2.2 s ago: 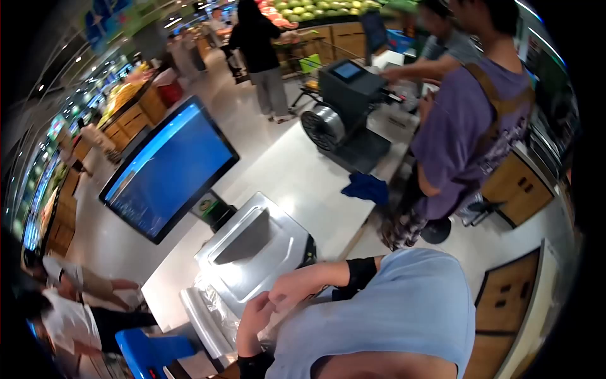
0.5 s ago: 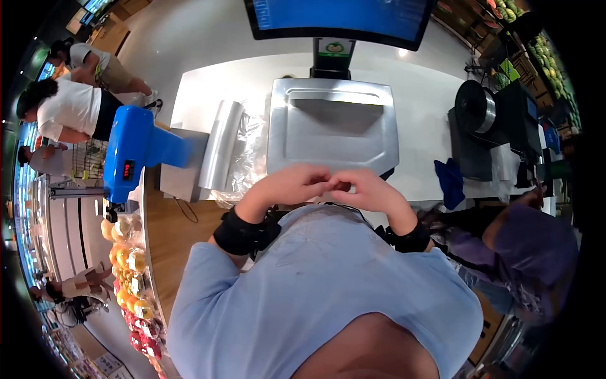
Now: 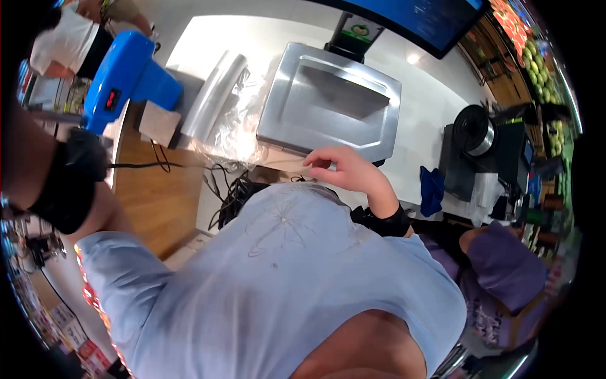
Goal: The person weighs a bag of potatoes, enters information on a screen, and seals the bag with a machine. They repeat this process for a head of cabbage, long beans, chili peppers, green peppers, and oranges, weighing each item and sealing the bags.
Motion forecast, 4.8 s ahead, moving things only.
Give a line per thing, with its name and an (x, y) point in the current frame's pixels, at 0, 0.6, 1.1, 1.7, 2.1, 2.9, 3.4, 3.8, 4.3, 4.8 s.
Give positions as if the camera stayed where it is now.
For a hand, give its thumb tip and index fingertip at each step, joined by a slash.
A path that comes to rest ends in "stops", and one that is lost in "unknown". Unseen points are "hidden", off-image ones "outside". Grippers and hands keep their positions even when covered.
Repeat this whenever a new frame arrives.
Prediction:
right hand: (314, 170)/(310, 162) (300, 175)/(296, 168) (293, 172)/(288, 167) (291, 183)/(286, 177) (307, 193)/(306, 185) (327, 187)/(324, 182) (354, 195)/(347, 191) (382, 192)/(372, 180) (381, 188)/(372, 174) (367, 184)/(356, 172)

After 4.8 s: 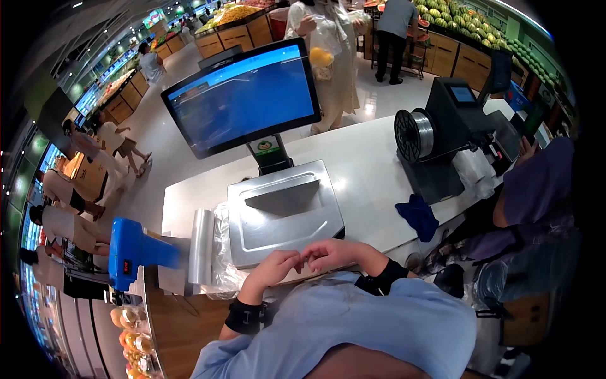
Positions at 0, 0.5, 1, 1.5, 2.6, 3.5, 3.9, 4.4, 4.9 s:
clear plastic bag of yellow-orange fruit: (323, 53) (323, 53) (323, 53) (337, 113) (269, 204) (278, 203) stops
left hand: (298, 255)/(300, 264) (289, 254)/(291, 263) (278, 255)/(285, 254) (281, 256)/(286, 256) (256, 180)/(265, 181) (210, 185)/(212, 176) (204, 135)/(198, 134) (208, 137)/(202, 138) (226, 163)/(219, 156)
right hand: (312, 263)/(300, 259) (309, 245)/(300, 241) (337, 125)/(355, 113) (343, 100)/(348, 104) (269, 190)/(268, 192) (344, 167)/(343, 161) (349, 174)/(349, 170) (364, 176)/(363, 173) (357, 172)/(355, 170)

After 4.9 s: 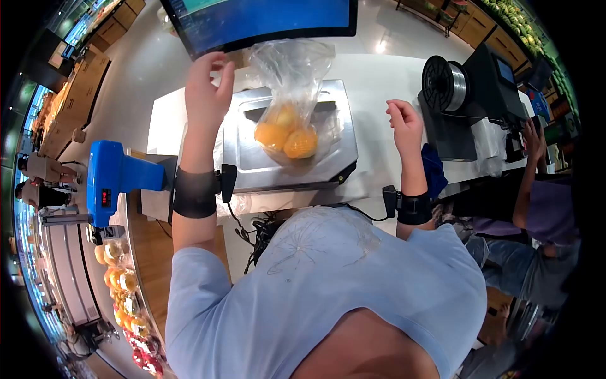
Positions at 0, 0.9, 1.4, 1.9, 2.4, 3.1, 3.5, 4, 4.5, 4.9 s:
clear plastic bag of yellow-orange fruit: (288, 119) (288, 119) (298, 112) (302, 123) (288, 125) (293, 124) (288, 114) stops
left hand: (233, 62)/(225, 54) (245, 89)/(241, 83) (257, 106)/(266, 94) (287, 157)/(280, 136) (256, 154)/(247, 105) (261, 153)/(272, 114) (257, 144)/(263, 109) (229, 130)/(236, 114) (236, 127)/(242, 111) (230, 128)/(236, 111)
right hand: (390, 103)/(387, 100) (337, 84)/(343, 50) (343, 108)/(346, 104) (354, 144)/(357, 135) (342, 161)/(363, 147) (332, 175)/(349, 150) (400, 240)/(388, 207) (376, 230)/(369, 209) (370, 234)/(371, 219) (369, 237)/(371, 222)

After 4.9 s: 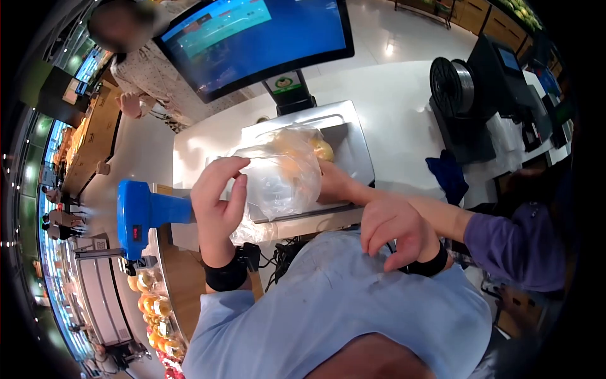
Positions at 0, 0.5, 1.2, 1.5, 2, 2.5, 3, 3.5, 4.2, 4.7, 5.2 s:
clear plastic bag of yellow-orange fruit: (286, 169) (286, 169) (286, 169) (292, 145) (280, 153) (281, 159) (271, 155) stops
left hand: (242, 176)/(245, 161) (236, 162)/(241, 151) (247, 175)/(223, 142) (276, 128)/(273, 128) (240, 120)/(248, 122) (263, 157)/(243, 127) (212, 143)/(206, 131) (210, 138)/(209, 127) (201, 121)/(197, 116) (217, 119)/(212, 115) (207, 106)/(202, 103)
right hand: (377, 266)/(379, 252) (381, 268)/(383, 253) (358, 147)/(359, 108) (308, 114)/(308, 112) (315, 114)/(311, 109) (337, 146)/(329, 123) (384, 142)/(382, 138) (394, 144)/(391, 142) (386, 140)/(383, 142) unknown

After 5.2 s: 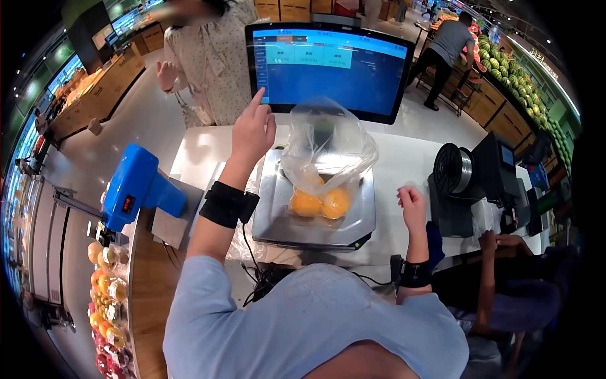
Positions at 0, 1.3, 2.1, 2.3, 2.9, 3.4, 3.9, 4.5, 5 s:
left hand: (270, 115)/(268, 110) (299, 151)/(298, 148) (277, 164)/(274, 163) (275, 166)/(272, 165) (271, 157)/(269, 156) (282, 85)/(278, 78) (264, 96)/(257, 80) (258, 209)/(253, 198) (301, 224)/(295, 203)
right hand: (400, 188)/(397, 191) (304, 118)/(307, 109) (288, 123)/(289, 114) (294, 123)/(296, 114) (324, 136)/(331, 133) (384, 173)/(388, 175) (412, 196)/(415, 200) (392, 240)/(394, 237) (370, 247)/(374, 241)

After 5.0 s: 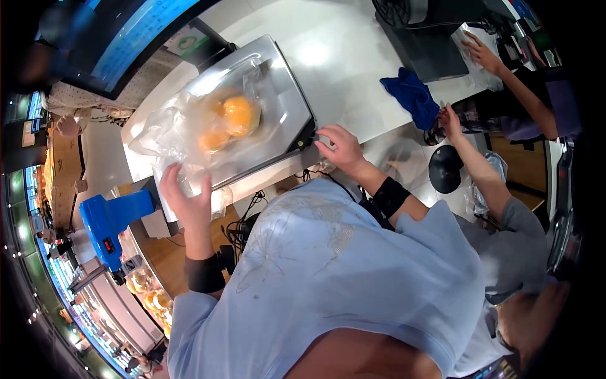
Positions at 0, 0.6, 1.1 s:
clear plastic bag of yellow-orange fruit: (210, 126) (209, 125) (193, 133)
small white price label: hidden (323, 146) (232, 116)
left hand: (204, 173)/(177, 162) (182, 143)/(190, 143) (174, 146)/(189, 153)
right hand: (319, 140)/(321, 130) (326, 133)/(327, 132) (232, 115)/(234, 103)

